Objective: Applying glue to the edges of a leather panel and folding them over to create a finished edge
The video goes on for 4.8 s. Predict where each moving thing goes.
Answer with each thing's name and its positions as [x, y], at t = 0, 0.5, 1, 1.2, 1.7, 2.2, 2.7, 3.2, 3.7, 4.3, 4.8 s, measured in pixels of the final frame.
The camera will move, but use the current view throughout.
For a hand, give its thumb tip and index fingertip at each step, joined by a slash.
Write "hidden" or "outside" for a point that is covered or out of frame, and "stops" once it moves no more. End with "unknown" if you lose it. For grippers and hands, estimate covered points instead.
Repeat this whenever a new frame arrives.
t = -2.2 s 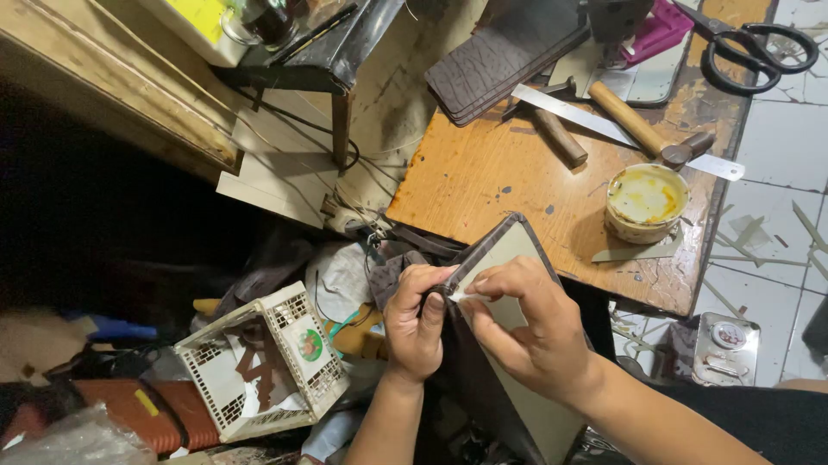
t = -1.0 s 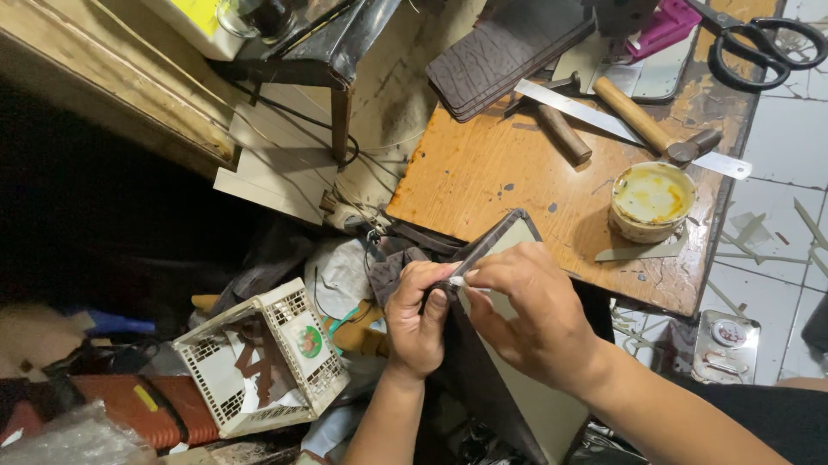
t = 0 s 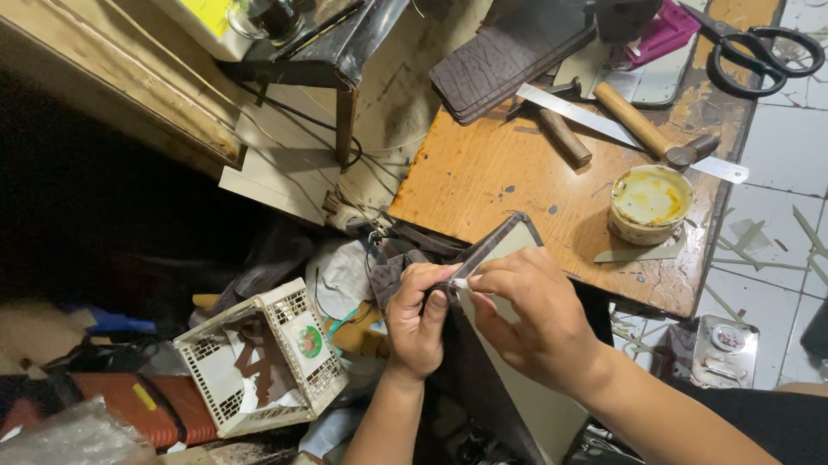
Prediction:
brown leather bag piece with cream panel: [520, 342] [468, 339] [462, 357] [468, 354] [471, 357] [475, 364] [493, 377] [487, 384] stops
small white glue spreader: [463, 284] [602, 226] [681, 196] [668, 193] [690, 197] [703, 211] [553, 282] [517, 285] [513, 285] [503, 298] [507, 287]
left hand: [440, 296]/[455, 273] [364, 265]/[385, 251] [416, 249]/[443, 249] [436, 247]/[461, 242] [440, 247]/[461, 239] [454, 250]/[474, 241] [483, 259]/[506, 252] stops
right hand: [477, 294]/[476, 286] [619, 237]/[622, 226] [691, 202]/[682, 194] [678, 196]/[667, 187] [698, 206]/[689, 191] [716, 226]/[709, 199] [562, 300]/[589, 291] [523, 296]/[546, 292] [519, 296]/[538, 289] [512, 310]/[526, 298] [515, 301]/[531, 289]

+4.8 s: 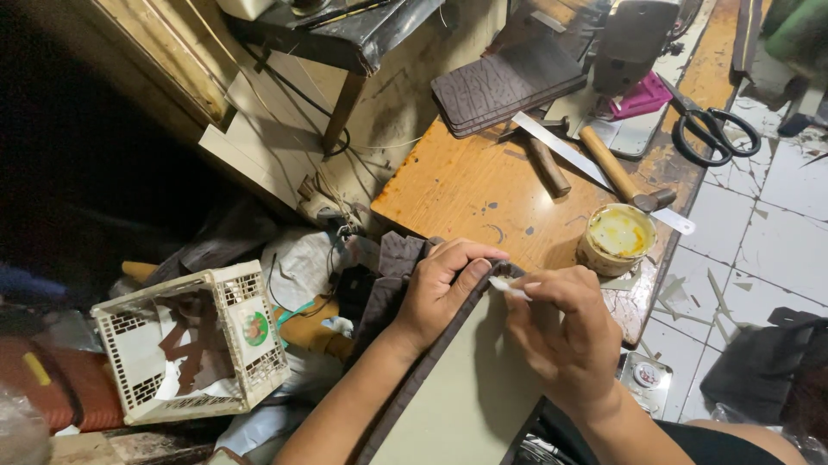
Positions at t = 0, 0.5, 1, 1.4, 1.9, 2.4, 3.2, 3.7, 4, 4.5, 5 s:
brown leather bag piece with cream panel: [466, 385] [464, 379] [463, 382] [459, 388] [456, 390] [455, 391] [459, 387] [459, 386] [459, 384] [451, 388] [450, 366]
small white glue spreader: [508, 288] [507, 286] [489, 306] [486, 317] [471, 338] [483, 319] [511, 284] [523, 280] [510, 298] [479, 323] [638, 235]
left hand: [484, 263]/[504, 261] [484, 260]/[503, 257] [482, 261]/[502, 259] [483, 265]/[504, 264] [482, 267]/[502, 263] [482, 265]/[503, 263] [482, 264]/[503, 262] [477, 260]/[499, 257] [476, 260]/[496, 256] [477, 263]/[498, 259] [445, 260]/[461, 246]
right hand: [512, 304]/[534, 292] [509, 301]/[529, 289] [493, 319]/[508, 306] [490, 328]/[502, 313] [473, 346]/[483, 332] [486, 327]/[501, 316] [511, 287]/[539, 287] [530, 281]/[554, 289] [512, 309]/[532, 297] [484, 330]/[488, 318] [652, 242]/[651, 218]

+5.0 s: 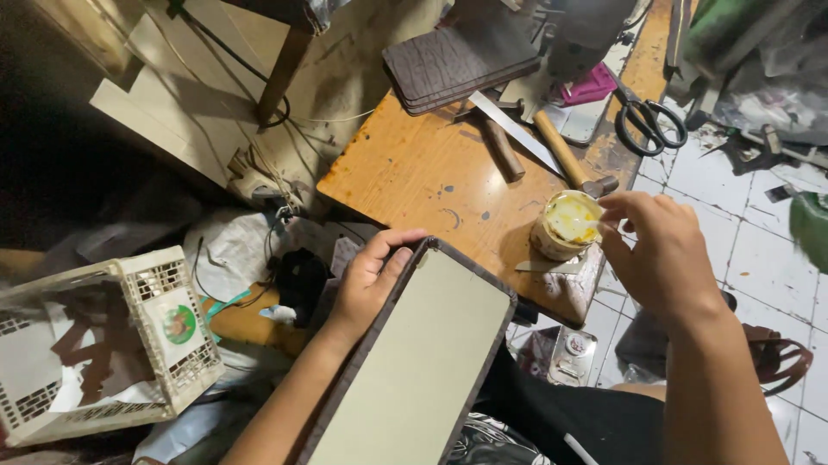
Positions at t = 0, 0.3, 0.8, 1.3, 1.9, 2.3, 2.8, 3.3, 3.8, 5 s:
brown leather bag piece with cream panel: [411, 364] [406, 361] [408, 360] [426, 377] [420, 386] [419, 389] stops
small white glue spreader: [593, 223] [590, 220] [615, 239] [504, 328] [433, 337] [446, 321] [462, 301] [438, 331] [414, 361] [399, 376]
left hand: [404, 252]/[421, 235] [398, 256]/[412, 237] [404, 252]/[417, 234] [431, 254]/[443, 237] [438, 265]/[452, 248] [440, 267]/[455, 250] [442, 268]/[457, 251] [441, 267]/[454, 252] stops
right hand: [605, 231]/[605, 207] [599, 230]/[592, 204] [624, 247]/[618, 219] [514, 338]/[540, 328] [436, 355]/[447, 342] [448, 327]/[462, 323] [463, 304]/[478, 298] [438, 346]/[454, 330] [415, 372]/[423, 363] [397, 385]/[405, 378]

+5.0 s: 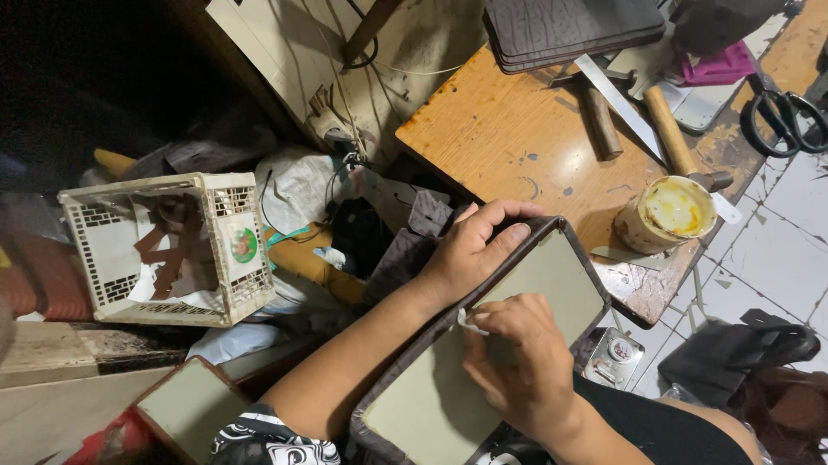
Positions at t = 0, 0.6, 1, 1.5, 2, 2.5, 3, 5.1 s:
brown leather bag piece with cream panel: [476, 349] [476, 350] [476, 348] [479, 340] [473, 323] [452, 319] [470, 321] hidden
small white glue spreader: [471, 324] [462, 333] [527, 278] [573, 235] [617, 277] [569, 311] [584, 292] [731, 221]
left hand: [521, 227]/[540, 217] [520, 228]/[538, 219] [523, 230]/[541, 221] [527, 226]/[543, 211] [486, 208]/[501, 193] [443, 229]/[449, 227] [399, 305]/[419, 287] unknown
right hand: [466, 333]/[479, 327] [463, 339]/[470, 331] [525, 285]/[550, 279] [574, 235]/[599, 234] [619, 285]/[642, 282] [575, 316]/[584, 311] [596, 305]/[597, 292] [732, 234]/[739, 208]

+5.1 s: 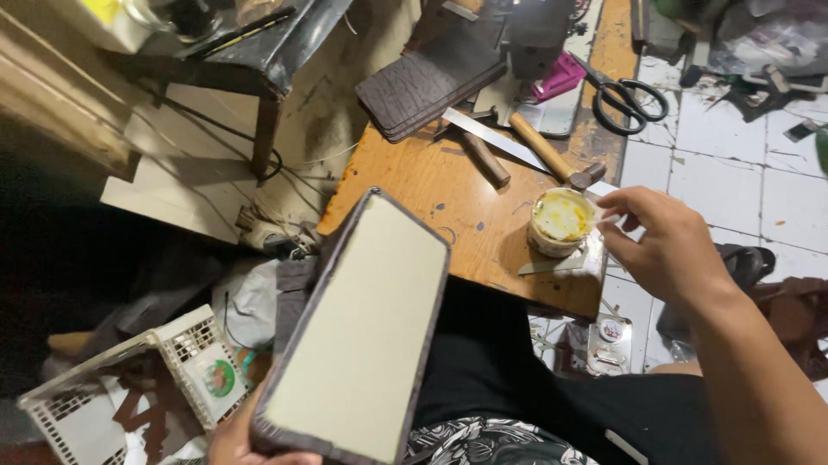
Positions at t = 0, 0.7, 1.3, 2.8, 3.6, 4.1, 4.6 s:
small white glue spreader: [599, 217] [531, 264] [384, 281] [380, 276] [367, 313] [362, 324] [361, 331]
right hand: [605, 228]/[600, 205] [531, 275]/[556, 244] [385, 290]/[401, 270] [379, 284]/[392, 265] [367, 324]/[377, 303] [361, 335]/[367, 318] [360, 343]/[367, 323]

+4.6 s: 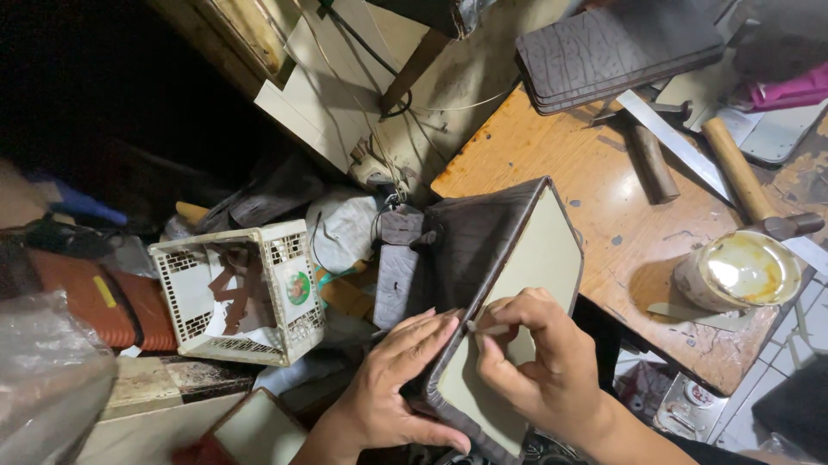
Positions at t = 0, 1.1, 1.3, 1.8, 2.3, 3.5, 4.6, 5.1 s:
small white glue spreader: [486, 328] [512, 281] [520, 261] [605, 238] [794, 266] [805, 298] [493, 345] [491, 344]
left hand: [463, 448]/[452, 325] [464, 448]/[452, 327] [463, 449]/[450, 326] [457, 443]/[446, 322] [460, 439]/[445, 320] [434, 400]/[436, 324] [454, 417]/[455, 335] [452, 421]/[454, 340]
right hand: [479, 339]/[498, 325] [507, 286]/[526, 271] [517, 266]/[533, 255] [602, 245]/[639, 232] [814, 283]/[817, 265] [809, 323]/[804, 293] [495, 355]/[516, 345] [490, 352]/[510, 341]

